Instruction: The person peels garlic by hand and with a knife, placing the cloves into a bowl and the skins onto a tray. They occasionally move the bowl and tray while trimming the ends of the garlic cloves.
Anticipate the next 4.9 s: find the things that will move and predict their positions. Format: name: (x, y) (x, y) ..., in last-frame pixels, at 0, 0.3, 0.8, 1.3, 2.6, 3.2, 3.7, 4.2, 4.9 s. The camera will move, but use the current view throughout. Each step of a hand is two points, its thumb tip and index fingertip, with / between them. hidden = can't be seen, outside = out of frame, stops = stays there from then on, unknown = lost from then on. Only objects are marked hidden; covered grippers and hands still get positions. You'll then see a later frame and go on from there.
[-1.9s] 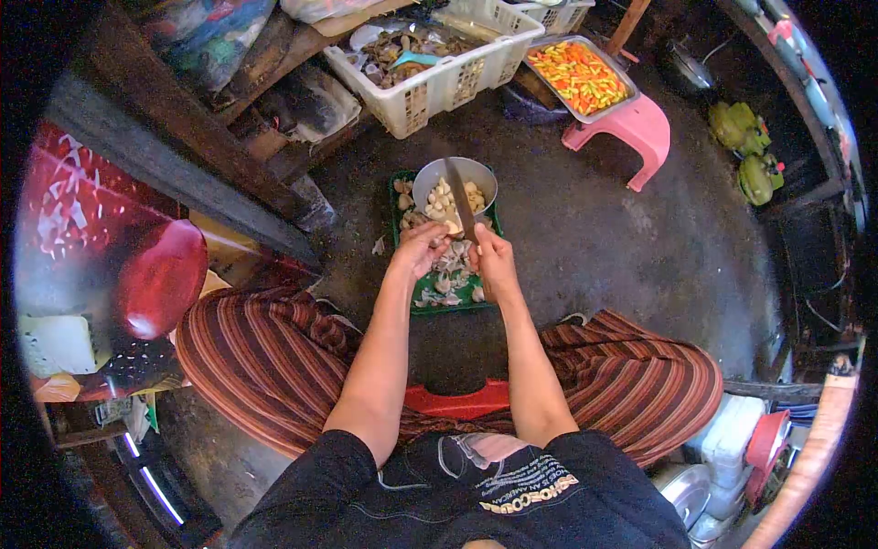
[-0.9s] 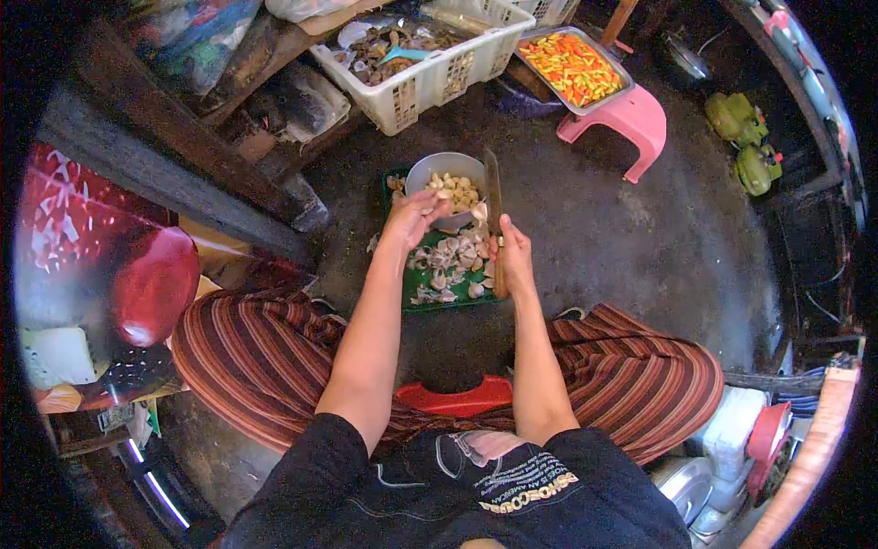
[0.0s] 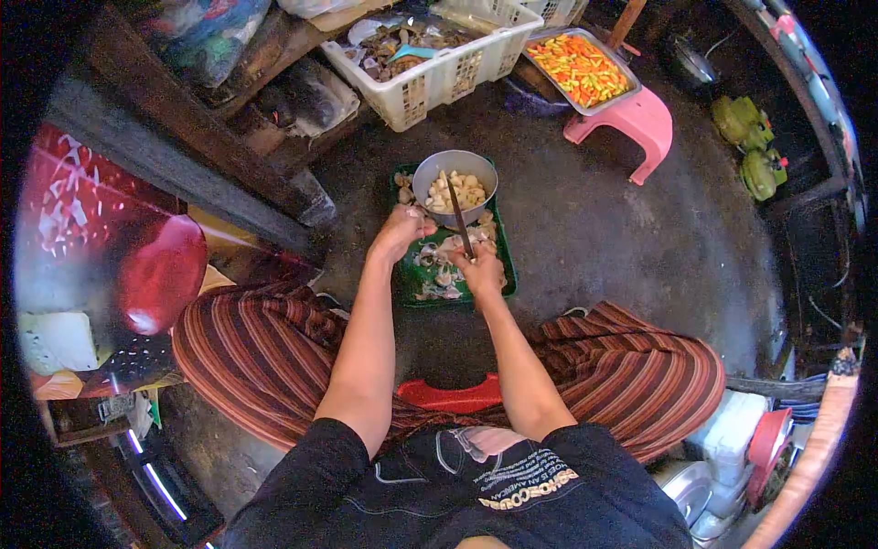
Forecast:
kitchen knife with wooden handle: (460, 222) (449, 214) (448, 205) (444, 217) (458, 221) (439, 194) (471, 227) (442, 187) (479, 200)
garlic clove: (418, 215) (415, 218) (434, 213) (440, 216) (437, 207) (427, 199) (427, 222) (441, 215) (459, 205)
left hand: (425, 217)/(427, 216) (424, 225)/(417, 218) (435, 215)/(434, 212) (437, 217)/(437, 215) (444, 230)/(444, 219) (439, 220)/(430, 209) (434, 221)/(427, 219) (434, 207)/(437, 202) (450, 200)/(452, 198)
right hand: (456, 249)/(464, 249) (461, 234)/(463, 231) (461, 220)/(449, 225) (456, 223)/(452, 210) (470, 223)/(448, 221) (452, 206)/(441, 209) (479, 214)/(473, 213) (459, 201)/(448, 206) (492, 208)/(482, 235)

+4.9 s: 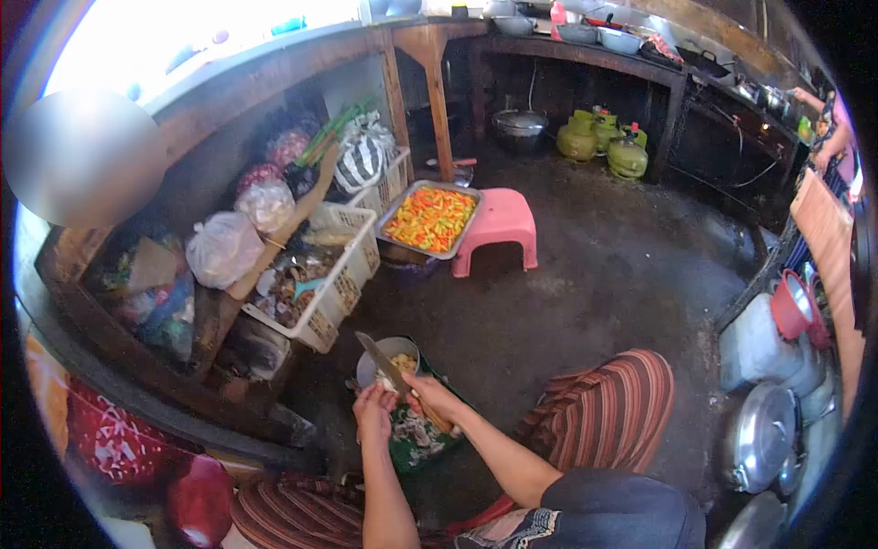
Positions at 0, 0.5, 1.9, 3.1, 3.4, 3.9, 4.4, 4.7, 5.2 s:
kitchen knife with wooden handle: (394, 376) (380, 368) (374, 371) (388, 370) (369, 374) (373, 374) (378, 371) (384, 372) (373, 380)
garlic clove: (387, 386) (377, 378) (367, 379) (379, 380) (374, 384) (376, 384) (376, 382) (375, 379) (374, 392)
right hand: (405, 377)/(410, 397) (396, 372)/(402, 394) (390, 377)/(389, 391) (401, 369)/(406, 394) (390, 379)/(394, 397) (392, 379)/(402, 398) (396, 376)/(404, 394) (397, 370)/(398, 390) (390, 385)/(391, 393)

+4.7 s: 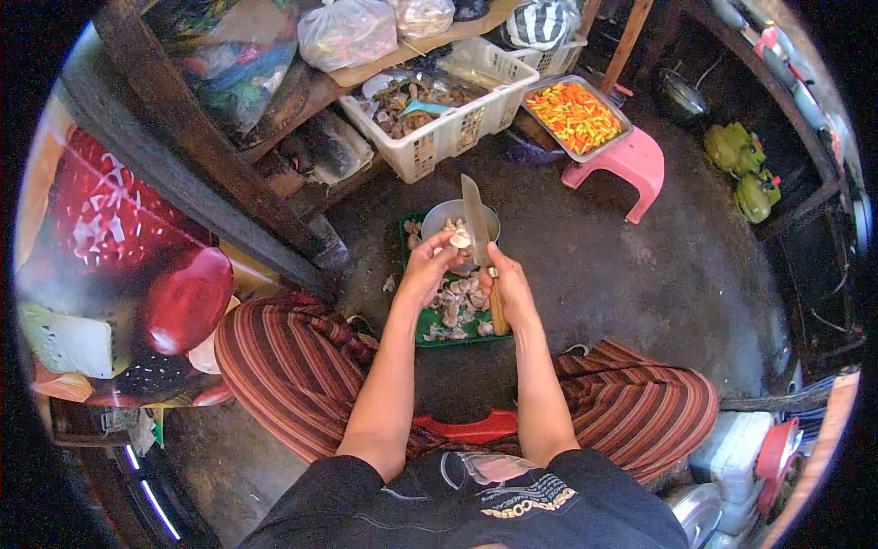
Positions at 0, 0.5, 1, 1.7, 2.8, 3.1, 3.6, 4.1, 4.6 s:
kitchen knife with wooden handle: (479, 237) (459, 240) (475, 236) (471, 248) (499, 255) stops
garlic clove: (460, 239) (451, 252) (460, 250) (462, 258) (478, 261) (475, 257) stops
left hand: (457, 247)/(460, 237) (451, 247)/(455, 249) (457, 252)/(458, 254) (459, 255)/(455, 253) (475, 257)/(472, 255) (474, 257)/(469, 254) stops
right hand: (494, 243)/(481, 264) (477, 255)/(468, 263) (490, 253)/(476, 268) (486, 262)/(475, 277) (510, 268)/(500, 288) (506, 269)/(495, 287) (503, 271)/(491, 289) (502, 272)/(487, 285) (508, 270)/(497, 291)

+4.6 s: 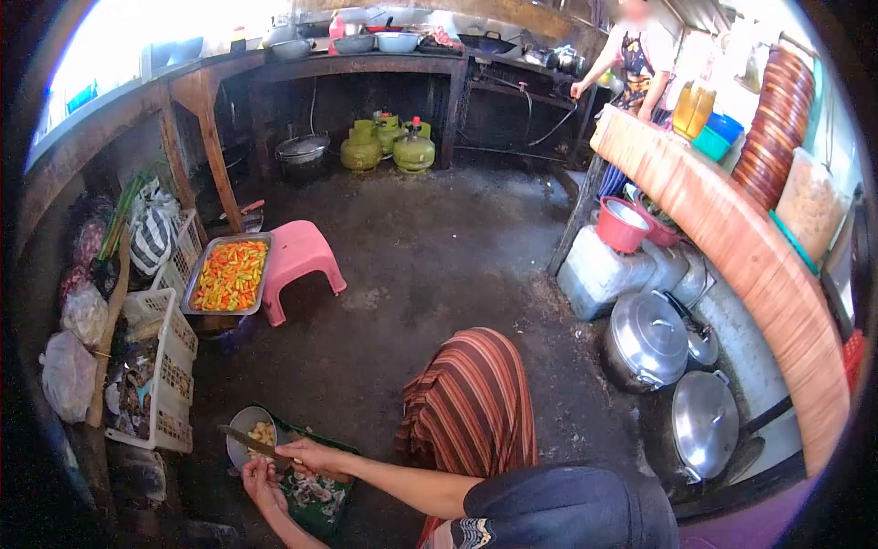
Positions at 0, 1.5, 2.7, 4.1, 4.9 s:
kitchen knife with wooden handle: (263, 449) (262, 462) (270, 453) (296, 448) (304, 450)
left hand: (261, 459)/(256, 462) (256, 467)/(253, 464) (260, 465)/(256, 458) (246, 484)/(248, 479) (232, 453)/(237, 447)
right hand: (277, 447)/(290, 463) (277, 458)/(277, 470) (280, 446)/(297, 464) (306, 459)/(307, 462) (316, 465)/(317, 457)

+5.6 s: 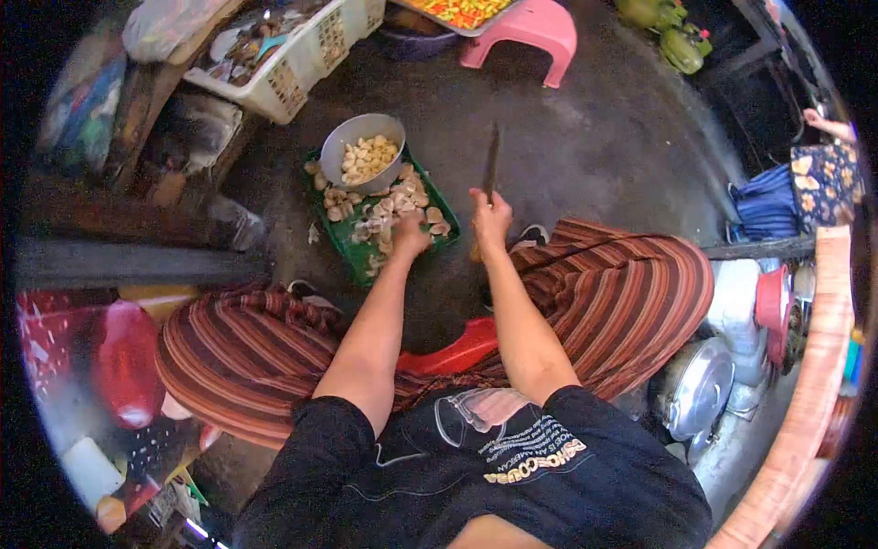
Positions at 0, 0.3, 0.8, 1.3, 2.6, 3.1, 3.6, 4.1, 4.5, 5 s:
kitchen knife with wooden handle: (490, 181) (473, 194) (470, 179) (437, 179) (425, 168) (394, 165) (399, 178) (390, 175) (390, 174) (402, 163)
garlic clove: hidden hidden hidden (400, 208) (409, 182) (394, 183) (388, 182) (380, 181) (385, 185) (388, 181)
left hand: (426, 228)/(425, 221) (435, 230)/(426, 217) (427, 237)/(421, 237) (404, 212)/(409, 219) (403, 183)/(404, 181) (391, 183)/(389, 180) (393, 177)/(390, 182) (387, 177)/(385, 184) (395, 176)/(391, 181) (386, 180)/(390, 178)
right hand: (481, 193)/(475, 195) (472, 194)/(473, 202) (463, 194)/(465, 195) (437, 192)/(442, 190) (415, 185)/(410, 191) (418, 180)/(409, 176) (413, 184)/(407, 181) (406, 185)/(401, 189) (406, 181)/(401, 187) (420, 174)/(408, 189)

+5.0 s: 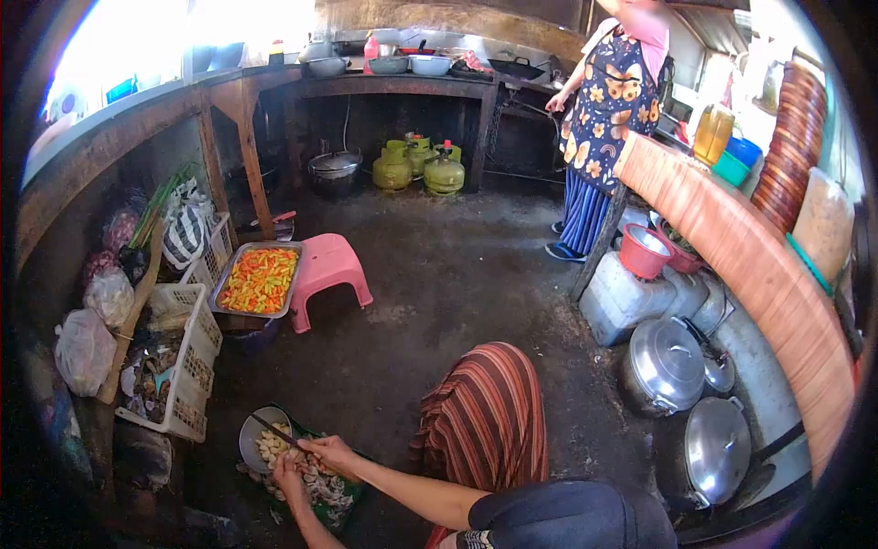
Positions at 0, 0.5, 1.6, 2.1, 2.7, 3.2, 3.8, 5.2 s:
kitchen knife with wooden handle: (287, 439) (299, 438) (312, 437) (311, 456) (299, 444) (272, 432) (266, 436) (276, 441)
garlic clove: (289, 454) (295, 452) (273, 457) (280, 462) (286, 457) (275, 444) (270, 449) (274, 453)
left hand: (288, 454)/(290, 452) (304, 455)/(297, 454) (276, 458)/(269, 449) (276, 461)/(275, 460) (284, 455)/(280, 454) (272, 445)/(270, 444) (269, 444)/(269, 446) (268, 451)/(271, 444)
right hand: (301, 441)/(303, 454) (300, 446)/(307, 448) (316, 443)/(322, 452) (320, 469)/(323, 463) (305, 449)/(310, 446) (290, 435)/(295, 452) (284, 445)/(280, 444) (287, 437)/(288, 452)

